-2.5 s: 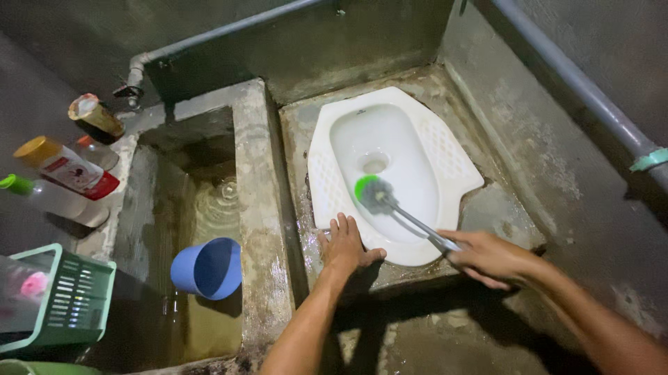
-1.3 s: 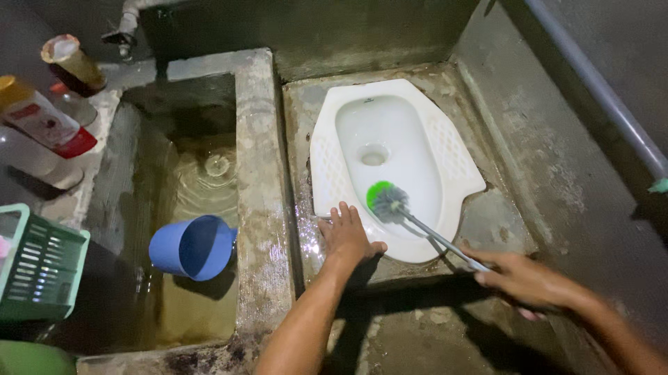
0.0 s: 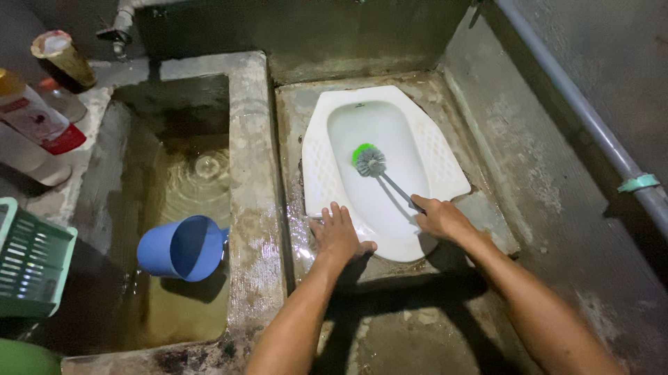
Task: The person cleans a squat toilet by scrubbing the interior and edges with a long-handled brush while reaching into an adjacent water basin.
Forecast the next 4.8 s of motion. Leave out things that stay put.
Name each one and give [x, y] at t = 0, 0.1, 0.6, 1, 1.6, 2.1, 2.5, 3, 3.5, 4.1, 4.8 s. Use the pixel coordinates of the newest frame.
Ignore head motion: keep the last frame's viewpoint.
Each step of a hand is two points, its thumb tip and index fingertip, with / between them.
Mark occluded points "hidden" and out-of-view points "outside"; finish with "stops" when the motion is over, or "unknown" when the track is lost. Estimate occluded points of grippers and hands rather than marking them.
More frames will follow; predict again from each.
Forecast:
toilet brush with gray handle and green-gray bristles: [391, 183] [392, 185] [408, 207] [437, 243] [429, 231] [392, 195] [433, 234] [398, 203] [389, 184] [384, 197] [385, 198]
right hand: [418, 220]/[415, 199] [423, 225]/[419, 204] [444, 250]/[442, 231] [495, 292]/[474, 256] [491, 270]/[470, 241] [422, 237]/[419, 214] [490, 276]/[475, 248] [443, 246]/[436, 228] [415, 223]/[410, 202] [414, 237]/[406, 217] [415, 238]/[404, 217]

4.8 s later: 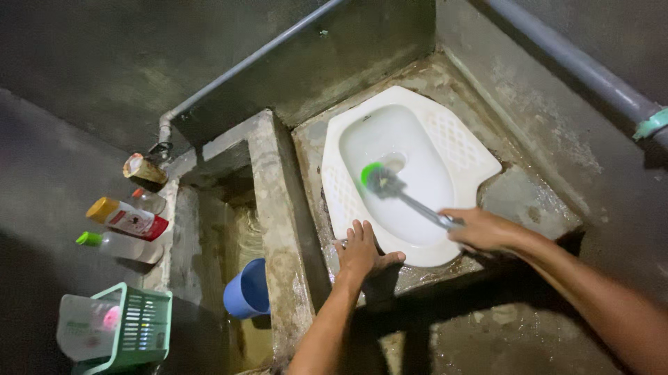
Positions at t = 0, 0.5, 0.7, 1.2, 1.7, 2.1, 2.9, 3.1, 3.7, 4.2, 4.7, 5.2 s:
toilet brush with gray handle and green-gray bristles: [412, 203] [453, 239] [413, 206] [460, 242] [450, 236] [412, 200] [397, 157] [387, 168] [381, 165] [375, 165] [387, 182] [374, 159]
right hand: [454, 238]/[441, 216] [513, 280]/[495, 249] [455, 242]/[445, 217] [533, 285]/[504, 251] [520, 278]/[495, 244] [455, 235]/[443, 208] [404, 196]/[408, 176] [401, 200]/[402, 180] [392, 199]/[396, 179] [388, 201]/[390, 180] [424, 222]/[414, 195] [397, 199]/[395, 173]

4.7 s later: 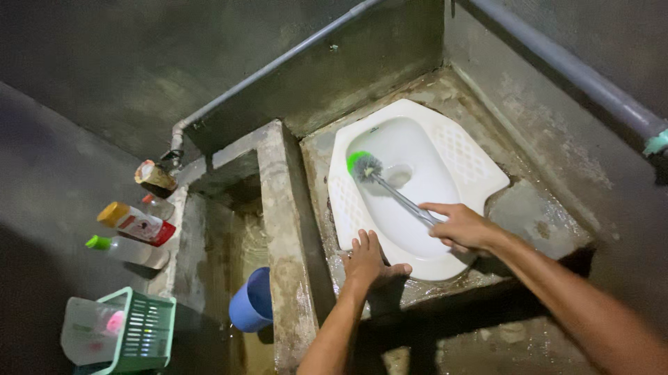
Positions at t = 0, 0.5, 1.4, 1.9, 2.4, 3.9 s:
toilet brush with gray handle and green-gray bristles: [396, 194] [382, 170] [399, 198] [392, 193] [422, 228] [422, 224]
left hand: [412, 274]/[368, 232] [412, 271]/[368, 229] [416, 272]/[370, 230] [416, 271]/[371, 228] [422, 272]/[375, 229] [432, 272]/[386, 229]
right hand: [433, 235]/[423, 207] [406, 211]/[403, 185] [435, 239]/[433, 215] [414, 225]/[412, 203] [472, 278]/[464, 247] [468, 266]/[464, 236]

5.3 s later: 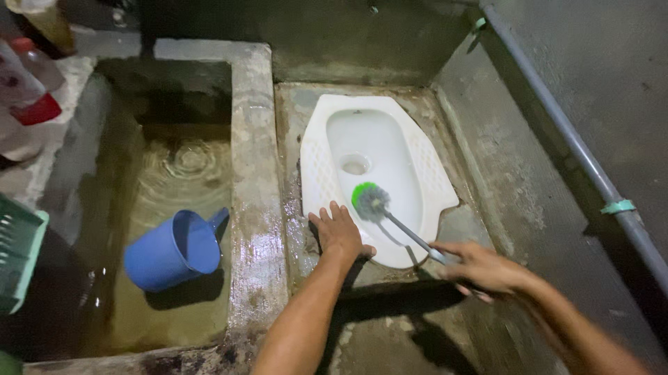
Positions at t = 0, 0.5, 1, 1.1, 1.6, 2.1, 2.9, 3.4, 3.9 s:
toilet brush with gray handle and green-gray bristles: [402, 226] [420, 251] [389, 207] [394, 221] [388, 202] [413, 238] [390, 209] [414, 245] [396, 209]
right hand: [442, 273]/[433, 246] [471, 301]/[455, 268] [415, 252]/[409, 226] [436, 275]/[424, 245] [410, 242]/[406, 218] [459, 287]/[443, 255] [416, 257]/[408, 231] [446, 297]/[435, 267] [419, 262]/[412, 232]

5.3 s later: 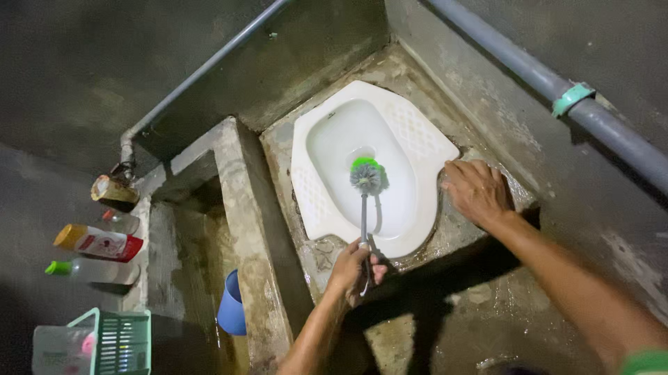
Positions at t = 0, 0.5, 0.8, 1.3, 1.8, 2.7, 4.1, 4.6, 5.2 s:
toilet brush with gray handle and green-gray bristles: [364, 211] [361, 215] [361, 187] [373, 200] [367, 232] [372, 196] [380, 196] [378, 200] [377, 190]
left hand: [365, 248]/[365, 238] [340, 266]/[339, 246] [354, 225]/[350, 220] [359, 246]/[360, 226] [341, 295]/[339, 268] [363, 240]/[361, 226] [372, 253]/[365, 232] [368, 255]/[363, 234] [367, 247]/[362, 227]
right hand: [445, 186]/[449, 165] [448, 183]/[451, 166] [452, 183]/[455, 166] [451, 182]/[453, 167] [450, 184]/[453, 168] [456, 184]/[461, 169] [458, 183]/[463, 169] [456, 181]/[461, 167] [457, 176]/[461, 162]

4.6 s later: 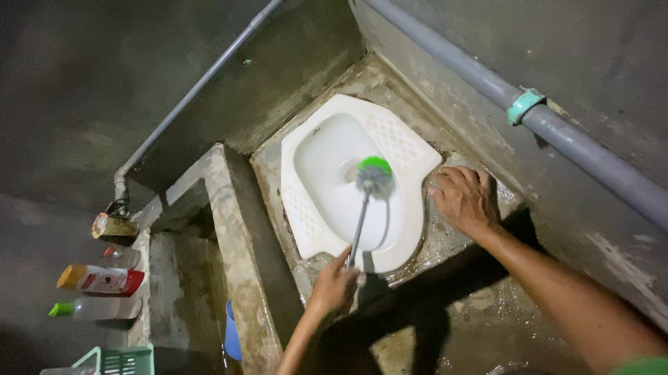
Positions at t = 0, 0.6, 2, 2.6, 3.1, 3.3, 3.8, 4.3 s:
toilet brush with gray handle and green-gray bristles: [362, 215] [360, 205] [356, 181] [353, 175] [363, 206] [363, 239] [358, 183] [348, 162]
left hand: [356, 271]/[350, 249] [353, 263]/[349, 242] [363, 233]/[351, 214] [361, 226]/[350, 207] [360, 265]/[353, 237] [347, 306]/[346, 281] [359, 242]/[351, 220] [355, 199]/[345, 185]

